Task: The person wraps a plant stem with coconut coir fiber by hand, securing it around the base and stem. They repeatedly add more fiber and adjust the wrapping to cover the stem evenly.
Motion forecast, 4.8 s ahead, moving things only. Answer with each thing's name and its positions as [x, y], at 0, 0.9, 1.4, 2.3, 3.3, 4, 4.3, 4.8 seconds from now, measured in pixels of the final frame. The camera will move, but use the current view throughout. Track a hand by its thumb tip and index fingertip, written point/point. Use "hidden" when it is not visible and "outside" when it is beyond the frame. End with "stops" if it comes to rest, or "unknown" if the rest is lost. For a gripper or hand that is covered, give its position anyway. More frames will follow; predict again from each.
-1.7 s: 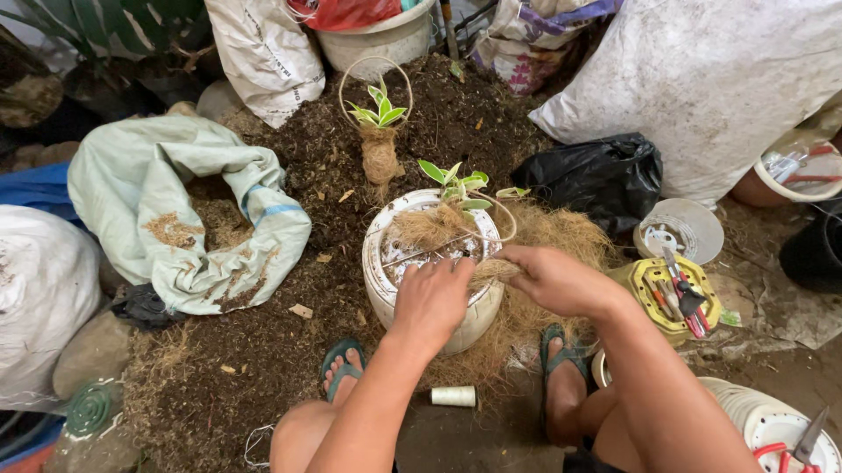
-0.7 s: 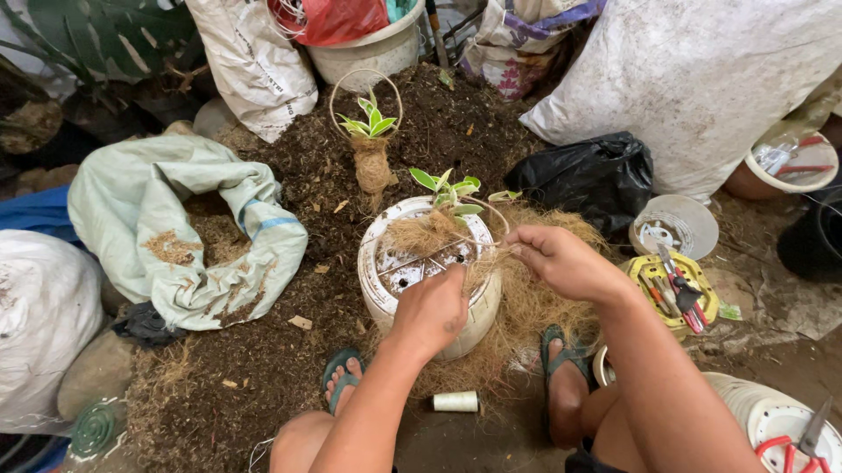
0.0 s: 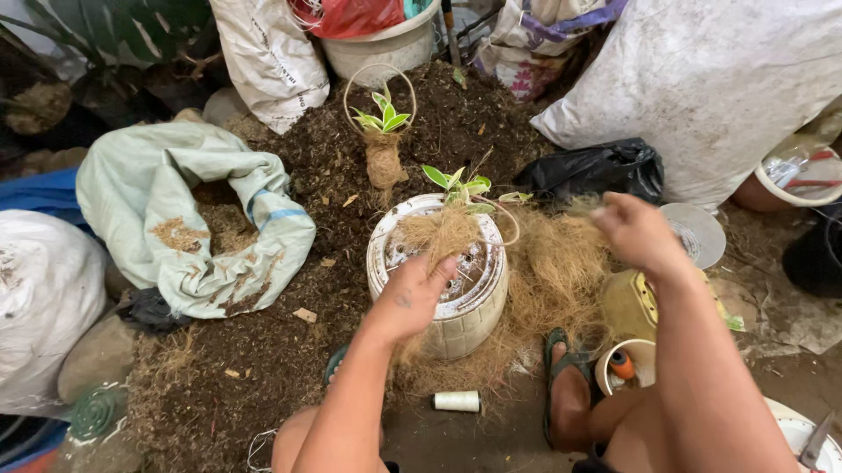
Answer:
variegated hoya plant with large twine hoop: [453, 210] [453, 210] [453, 210] [453, 210] [458, 216] [422, 191] [410, 209] [409, 211]
handful of coconut coir fiber: [445, 247] [532, 283] [466, 301] [453, 295] [608, 197] [554, 212] [507, 244] [501, 224]
left hand: [456, 258]/[456, 275] [544, 287]/[528, 313] [459, 242]/[471, 278] [401, 233]/[423, 230] [476, 266]/[434, 243] [464, 240]/[433, 207] [468, 262]/[436, 224] [454, 258]/[417, 221]
right hand: [591, 211]/[603, 194] [565, 206]/[556, 210] [579, 201]/[589, 191] [464, 289]/[455, 300] [622, 190]/[605, 184] [535, 229]/[532, 222] [482, 255]/[477, 243] [478, 244]/[473, 229]

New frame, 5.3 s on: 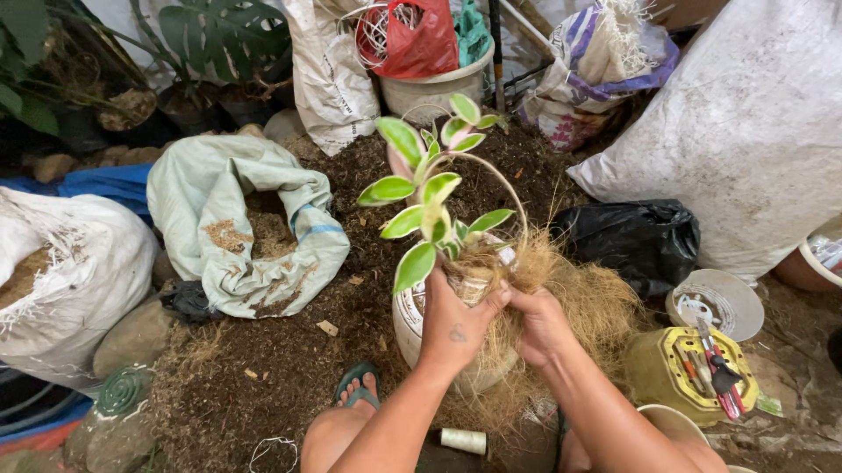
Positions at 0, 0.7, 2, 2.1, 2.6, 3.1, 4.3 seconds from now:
variegated hoya plant with large twine hoop: [450, 244] [476, 234] [442, 218] [452, 219] [470, 234] [457, 234] [454, 235]
handful of coconut coir fiber: [530, 271] [563, 257] [579, 289] [553, 292] [537, 282] [556, 276] [571, 265]
left hand: [511, 292]/[449, 253] [489, 296]/[456, 243] [474, 281]/[433, 234] [486, 282]/[438, 235] [513, 298]/[463, 243] [510, 292]/[487, 254] [494, 293]/[478, 250]
right hand: [502, 284]/[497, 277] [552, 256]/[538, 263] [539, 278]/[531, 283] [518, 283]/[513, 280] [509, 285]/[503, 269] [528, 279]/[527, 271] [539, 272]/[530, 253]

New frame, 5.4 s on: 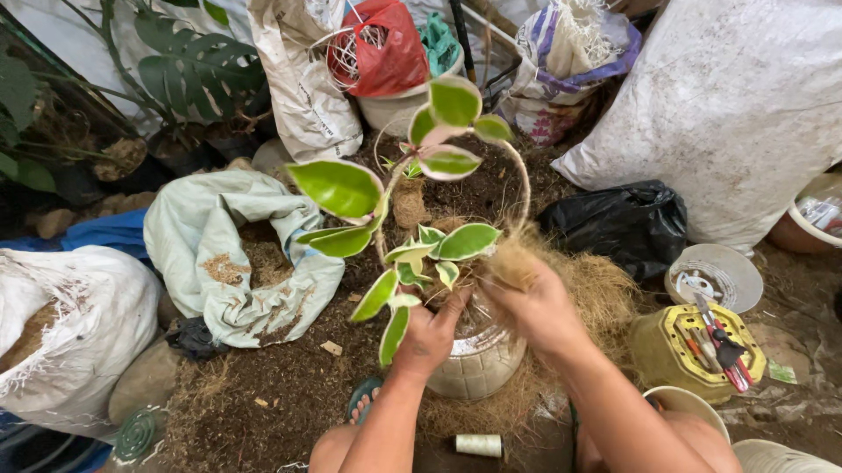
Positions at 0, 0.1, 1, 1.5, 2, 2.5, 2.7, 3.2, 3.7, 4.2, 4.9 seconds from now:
variegated hoya plant with large twine hoop: [418, 252] [420, 252] [405, 253] [405, 250] [404, 244] [397, 241] [384, 239] [344, 243] [407, 250] [428, 255] [427, 254]
handful of coconut coir fiber: [510, 265] [515, 267] [478, 286] [485, 292] [584, 241] [596, 234] [638, 227] [690, 236] [547, 240] [530, 242] [487, 260]
left hand: [462, 291]/[451, 269] [460, 288]/[445, 265] [448, 283]/[410, 263] [469, 295]/[456, 272] [444, 297]/[431, 248] [435, 294]/[428, 248] [413, 289]/[407, 244] [378, 293]/[368, 246] [450, 299]/[430, 253] [475, 306]/[458, 268] [477, 297]/[463, 268]
right hand: [490, 289]/[488, 263] [489, 285]/[487, 264] [461, 294]/[458, 273] [476, 313]/[466, 298] [564, 241]/[558, 234] [574, 229]/[571, 222] [612, 224]/[610, 219] [681, 215]/[669, 219] [542, 263]/[534, 226] [511, 263]/[514, 258] [493, 283]/[492, 269]

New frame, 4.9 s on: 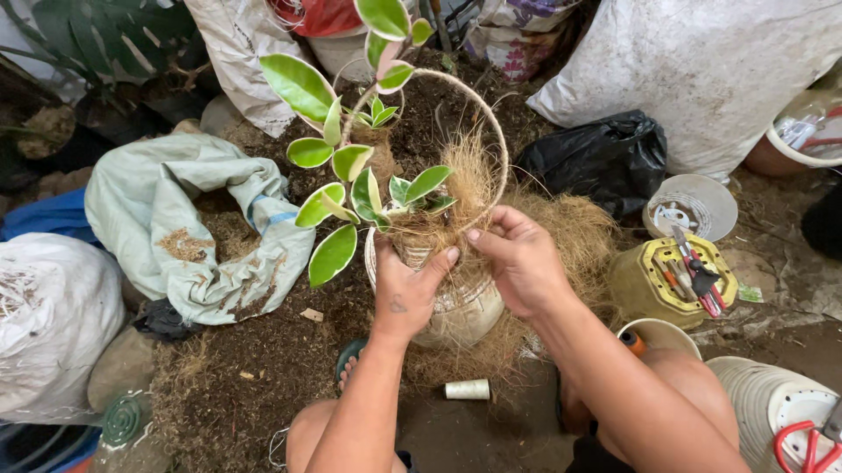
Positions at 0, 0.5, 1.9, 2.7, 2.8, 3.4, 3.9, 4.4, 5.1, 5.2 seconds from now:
variegated hoya plant with large twine hoop: [401, 208] [398, 205] [398, 201] [391, 207] [388, 204] [395, 203] [414, 202] [469, 225] [427, 203] [423, 202]
handful of coconut coir fiber: [467, 210] [462, 224] [454, 217] [445, 220] [440, 227] [444, 226] [440, 244] [467, 268] [448, 242] [447, 241]
left hand: [458, 250]/[441, 220] [448, 247]/[389, 203] [439, 252]/[412, 210] [430, 257]/[403, 210] [424, 256]/[403, 209] [458, 275]/[407, 218] [446, 271]/[393, 212] [462, 297]/[437, 228] [452, 272]/[405, 214] [451, 270]/[403, 217]
right hand: [475, 234]/[474, 219] [473, 236]/[471, 226] [447, 267]/[450, 246] [448, 263]/[445, 236] [450, 263]/[443, 239] [449, 265]/[447, 255] [533, 228]/[536, 201] [506, 286]/[502, 224] [479, 243]/[490, 239] [479, 242]/[492, 238]

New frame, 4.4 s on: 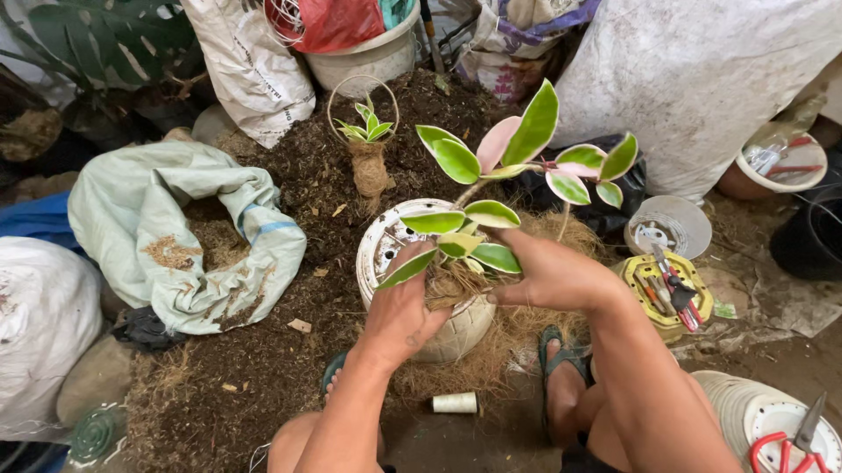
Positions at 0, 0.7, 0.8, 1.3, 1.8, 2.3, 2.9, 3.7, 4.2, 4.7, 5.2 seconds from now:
variegated hoya plant with large twine hoop: [460, 239] [419, 217] [416, 216] [412, 214] [423, 217] [401, 213] [376, 212] [364, 209] [387, 218] [385, 226] [395, 227]
handful of coconut coir fiber: [458, 281] [440, 256] [439, 255] [438, 251] [438, 252] [427, 251] [414, 245] [419, 254] [433, 274] [429, 254] [433, 253]
left hand: [452, 310]/[428, 242] [443, 285]/[398, 227] [442, 283]/[395, 230] [441, 283]/[394, 236] [435, 280]/[404, 246] [413, 263]/[386, 240] [403, 250]/[377, 226] [390, 257]/[375, 218] [429, 283]/[402, 228] [437, 265]/[394, 229] [444, 276]/[417, 241]
right hand: [495, 299]/[492, 239] [470, 257]/[480, 253] [470, 256]/[482, 252] [461, 257]/[464, 250] [445, 266]/[445, 259] [436, 293]/[425, 265] [432, 316]/[419, 266] [441, 321]/[415, 283] [467, 260]/[454, 253] [452, 273]/[443, 270] [443, 266]/[443, 263]

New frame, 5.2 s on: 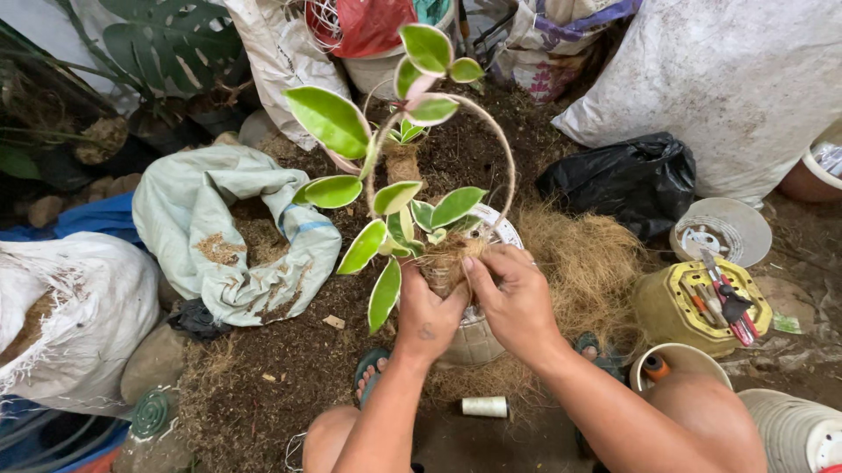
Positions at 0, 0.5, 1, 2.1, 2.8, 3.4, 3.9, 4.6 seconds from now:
variegated hoya plant with large twine hoop: [421, 226] [417, 225] [415, 226] [402, 226] [410, 226] [407, 224] [393, 212] [403, 217]
handful of coconut coir fiber: [458, 252] [456, 257] [461, 254] [461, 256] [452, 254] [445, 256] [440, 245] [452, 264]
left hand: [469, 275]/[442, 240] [467, 277]/[453, 246] [467, 283]/[436, 236] [449, 275]/[413, 235] [456, 266]/[405, 235] [448, 279]/[404, 236] [446, 273]/[406, 224] [447, 282]/[412, 233]
right hand: [468, 265]/[468, 262] [472, 269]/[464, 257] [472, 264]/[470, 249] [469, 275]/[463, 260] [473, 277]/[472, 258] [453, 296]/[449, 260] [418, 356]/[447, 263] [486, 273]/[488, 241]

